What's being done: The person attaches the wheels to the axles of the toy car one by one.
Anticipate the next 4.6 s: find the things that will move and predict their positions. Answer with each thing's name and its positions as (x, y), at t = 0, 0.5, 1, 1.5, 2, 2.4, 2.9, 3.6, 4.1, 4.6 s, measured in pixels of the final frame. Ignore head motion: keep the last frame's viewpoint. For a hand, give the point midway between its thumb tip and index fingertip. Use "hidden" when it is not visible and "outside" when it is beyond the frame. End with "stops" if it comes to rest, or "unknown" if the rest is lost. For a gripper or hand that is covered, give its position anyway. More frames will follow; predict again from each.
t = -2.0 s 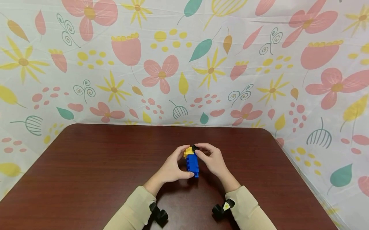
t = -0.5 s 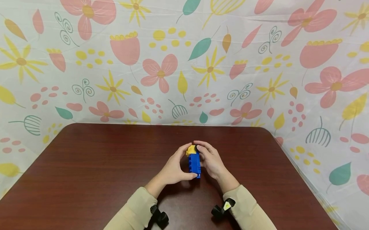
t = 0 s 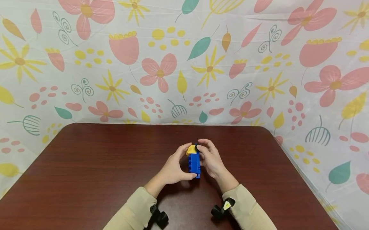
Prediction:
blue and yellow toy truck: (194, 162) (194, 161) (194, 161) (193, 161) (191, 159) (190, 158) stops
black toy wheel: (197, 148) (197, 148) (197, 148) (195, 148) (194, 147) (192, 146) (190, 147) stops
left hand: (200, 159) (200, 159) (200, 159) (199, 158) (196, 156) (195, 155) (194, 155) stops
right hand: (204, 143) (204, 144) (205, 145) (203, 142) (203, 145) (205, 146) (209, 148) (211, 152) (211, 156) (211, 157)

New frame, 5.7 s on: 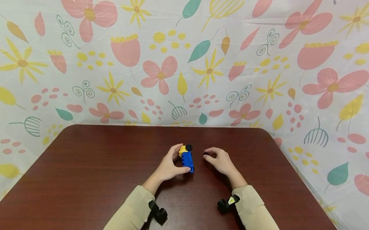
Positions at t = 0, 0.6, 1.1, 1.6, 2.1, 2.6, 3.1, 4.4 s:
black toy wheel: (206, 155) (205, 150) (203, 150) (197, 153) (192, 154) (190, 156) (189, 157) (191, 159)
right hand: (210, 154) (208, 150) (207, 149) (204, 153) (199, 155) (196, 156) (195, 157) (194, 153)

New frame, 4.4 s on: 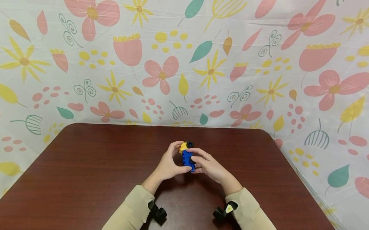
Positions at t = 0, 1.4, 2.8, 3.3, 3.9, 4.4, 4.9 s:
blue and yellow toy truck: (187, 157) (187, 156) (186, 149) (187, 144) (185, 142) (187, 144) (186, 146)
black toy wheel: (190, 144) (188, 143) (183, 140) hidden hidden hidden hidden
black toy wheel: (192, 160) (191, 158) (192, 145) (194, 139) (194, 138) hidden hidden
left hand: (193, 154) (192, 153) (185, 147) stops
right hand: (195, 153) (196, 151) (201, 153) (203, 146) stops

